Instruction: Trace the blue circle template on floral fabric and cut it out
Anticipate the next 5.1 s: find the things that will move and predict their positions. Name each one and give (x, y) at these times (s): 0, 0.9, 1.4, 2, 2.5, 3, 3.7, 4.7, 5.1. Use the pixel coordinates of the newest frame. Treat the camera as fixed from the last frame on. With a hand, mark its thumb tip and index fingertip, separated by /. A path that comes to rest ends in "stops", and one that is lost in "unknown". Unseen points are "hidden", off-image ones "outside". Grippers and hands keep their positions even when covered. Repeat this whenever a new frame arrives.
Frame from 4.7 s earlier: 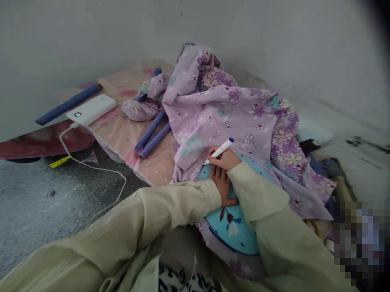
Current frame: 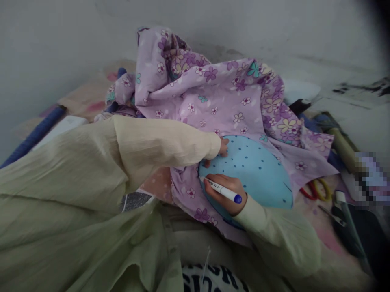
blue circle template: hidden hidden hidden (246, 181) (245, 181) (244, 180) (261, 200) (268, 213) (383, 42)
white marker with blue end: (222, 190) (232, 212) (245, 225) (258, 238) (268, 246) (357, 279) (346, 242) outside outside
right hand: (207, 182)/(206, 186) (215, 203)/(213, 206) (225, 215)/(223, 218) (236, 226)/(232, 225) (246, 233)/(240, 232) (301, 245)/(290, 243) (324, 222)/(322, 210) (363, 256)/(377, 244) unknown

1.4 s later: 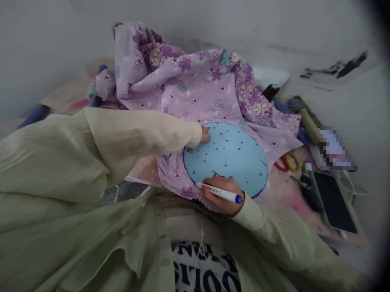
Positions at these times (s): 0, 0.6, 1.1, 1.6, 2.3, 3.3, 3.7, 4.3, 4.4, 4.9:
blue circle template: hidden (226, 161) (226, 161) (225, 161) (237, 174) (241, 183) (296, 30) outside outside outside
white marker with blue end: (221, 192) (231, 201) (239, 205) (296, 211) (301, 195) (334, 226) (351, 225) (377, 224) (382, 224) (315, 169)
right hand: (204, 187)/(203, 190) (213, 194)/(211, 194) (222, 198)/(218, 200) (260, 197)/(252, 198) (285, 183)/(285, 174) (311, 202)/(320, 191) unknown

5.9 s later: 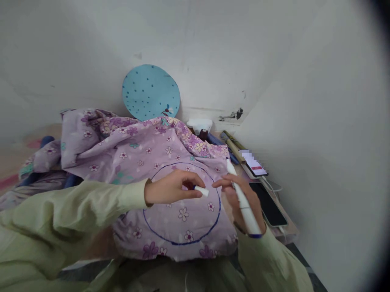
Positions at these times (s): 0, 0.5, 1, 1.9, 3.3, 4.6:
white marker with blue end: (243, 200) (243, 167) (223, 163) (222, 169) (225, 167) (222, 183)
small white marker cap: (202, 191) (196, 181) (196, 170) (195, 169) (192, 162) (177, 184)
left hand: (203, 197)/(205, 192) (197, 183)/(196, 182) (196, 171)/(199, 167) (195, 168)/(197, 167) (192, 159)/(192, 160) (178, 190)/(181, 181)
right hand: (226, 191)/(220, 182) (229, 162)/(227, 162) (215, 160)/(213, 166) (212, 169)/(213, 168) (217, 166)/(218, 166) (206, 182)/(205, 180)

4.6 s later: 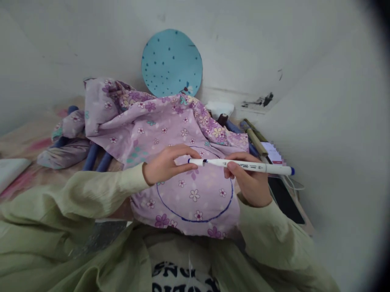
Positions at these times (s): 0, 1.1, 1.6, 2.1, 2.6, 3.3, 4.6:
white marker with blue end: (250, 166) (283, 210) (258, 222) (256, 229) (245, 215) (275, 168) hidden
small white marker cap: (196, 162) (227, 193) (211, 226) (202, 222) (202, 214) hidden hidden
purple floral fabric: (171, 138) (171, 138) (171, 138) (171, 138) (171, 138) (174, 133) (192, 154)
red and yellow scissors: (249, 170) (249, 170) (249, 170) (249, 170) (249, 170) (249, 170) (240, 166)
left hand: (197, 168)/(201, 160) (228, 201)/(234, 197) (224, 173)/(260, 216) (201, 172)/(226, 216) (208, 171)/(219, 208) (246, 137)/(242, 136) (261, 86)/(265, 82)
right hand: (230, 163)/(228, 162) (246, 205)/(247, 196) (233, 224)/(226, 222) (221, 230)/(221, 232) (222, 218)/(223, 215) (276, 167)/(270, 163) (242, 160)/(248, 165)

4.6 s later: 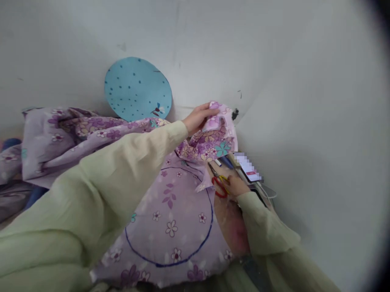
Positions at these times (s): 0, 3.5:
purple floral fabric: (168, 178) (131, 187)
red and yellow scissors: (219, 182) outside
left hand: (218, 113)/(220, 110) (137, 267)/(141, 277)
right hand: (219, 178)/(225, 181) outside

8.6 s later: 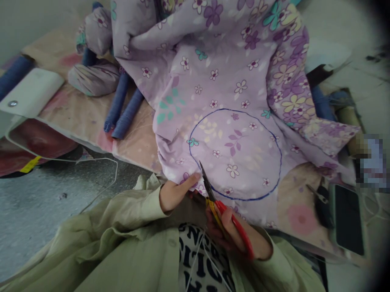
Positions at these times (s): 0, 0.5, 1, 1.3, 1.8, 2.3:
right hand: (222, 208)/(209, 224) (222, 216)/(212, 225) (221, 213)/(214, 220) (222, 216)/(217, 224) (223, 219)/(220, 229) (217, 218)/(220, 227)

